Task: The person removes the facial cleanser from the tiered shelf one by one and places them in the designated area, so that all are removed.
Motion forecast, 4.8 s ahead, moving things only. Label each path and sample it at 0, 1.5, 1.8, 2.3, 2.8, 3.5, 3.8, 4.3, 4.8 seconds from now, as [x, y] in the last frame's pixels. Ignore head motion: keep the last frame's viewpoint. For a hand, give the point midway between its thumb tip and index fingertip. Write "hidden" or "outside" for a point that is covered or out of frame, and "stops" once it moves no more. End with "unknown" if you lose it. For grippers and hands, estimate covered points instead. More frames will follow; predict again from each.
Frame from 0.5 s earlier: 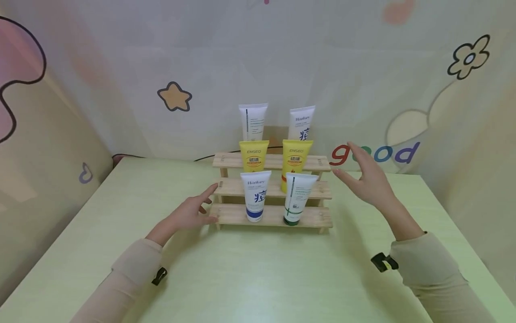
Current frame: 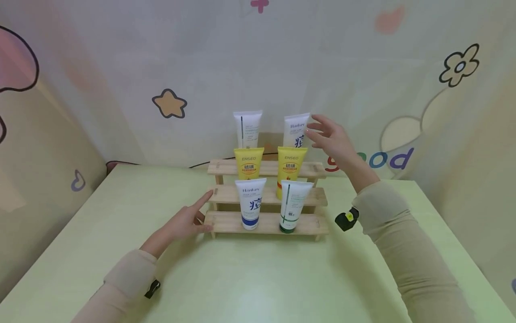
white and blue cleanser tube: [294, 136] [348, 208] [345, 217] stops
white and green cleanser tube: [248, 135] [248, 135] [248, 135] [248, 135] [248, 135] [248, 135] [251, 134] [288, 125] [341, 130]
right hand: [307, 126] [346, 185] [344, 196] [342, 169] [295, 126] [254, 127] [256, 125] [291, 111] [343, 114]

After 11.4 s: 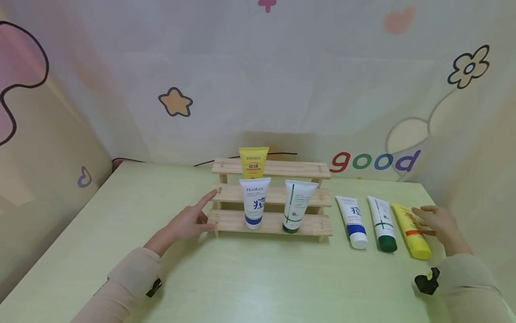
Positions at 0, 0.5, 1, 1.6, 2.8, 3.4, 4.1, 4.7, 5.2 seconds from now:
yellow cleanser tube: [253, 169] [253, 169] [253, 169] [253, 169] [259, 163] [321, 152] [356, 195] [356, 259] [353, 283]
right hand: [408, 203] [394, 175] [343, 159] [286, 152] [264, 155] [325, 141] [358, 180] [354, 232] [347, 249]

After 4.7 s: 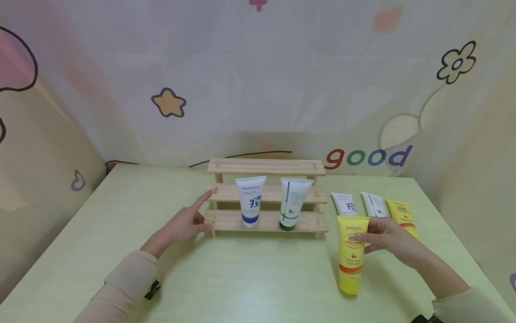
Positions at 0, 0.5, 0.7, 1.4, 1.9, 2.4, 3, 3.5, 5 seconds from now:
yellow cleanser tube: [352, 254] [349, 277] stops
white and green cleanser tube: [293, 204] [293, 204] [293, 204] [293, 204] [293, 204] [292, 204] [318, 215] [357, 226] [387, 274]
right hand: [349, 227] [343, 244] [342, 245] [337, 205] [304, 192] [294, 195] [319, 204] [354, 213] [383, 245]

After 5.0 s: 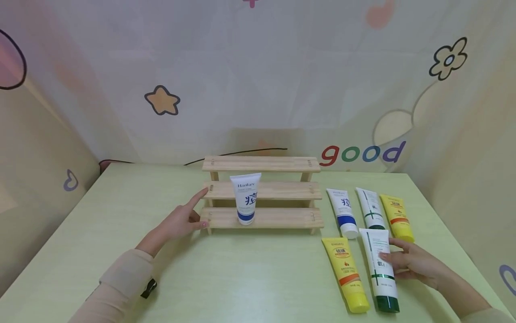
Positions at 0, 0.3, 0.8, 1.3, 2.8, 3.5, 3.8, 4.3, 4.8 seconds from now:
white and blue cleanser tube: [246, 198] [246, 198] [246, 198] [246, 198] [245, 198] [260, 202] [289, 207] [343, 220] [381, 236]
right hand: [377, 240] [377, 242] [378, 247] [382, 226] [252, 190] [262, 194] [290, 197] [339, 209] [375, 219]

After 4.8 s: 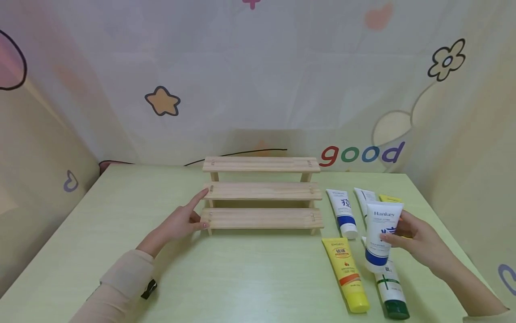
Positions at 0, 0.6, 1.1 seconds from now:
white and blue cleanser tube: [381, 236] [425, 253] hidden
right hand: [375, 219] [417, 230] unknown

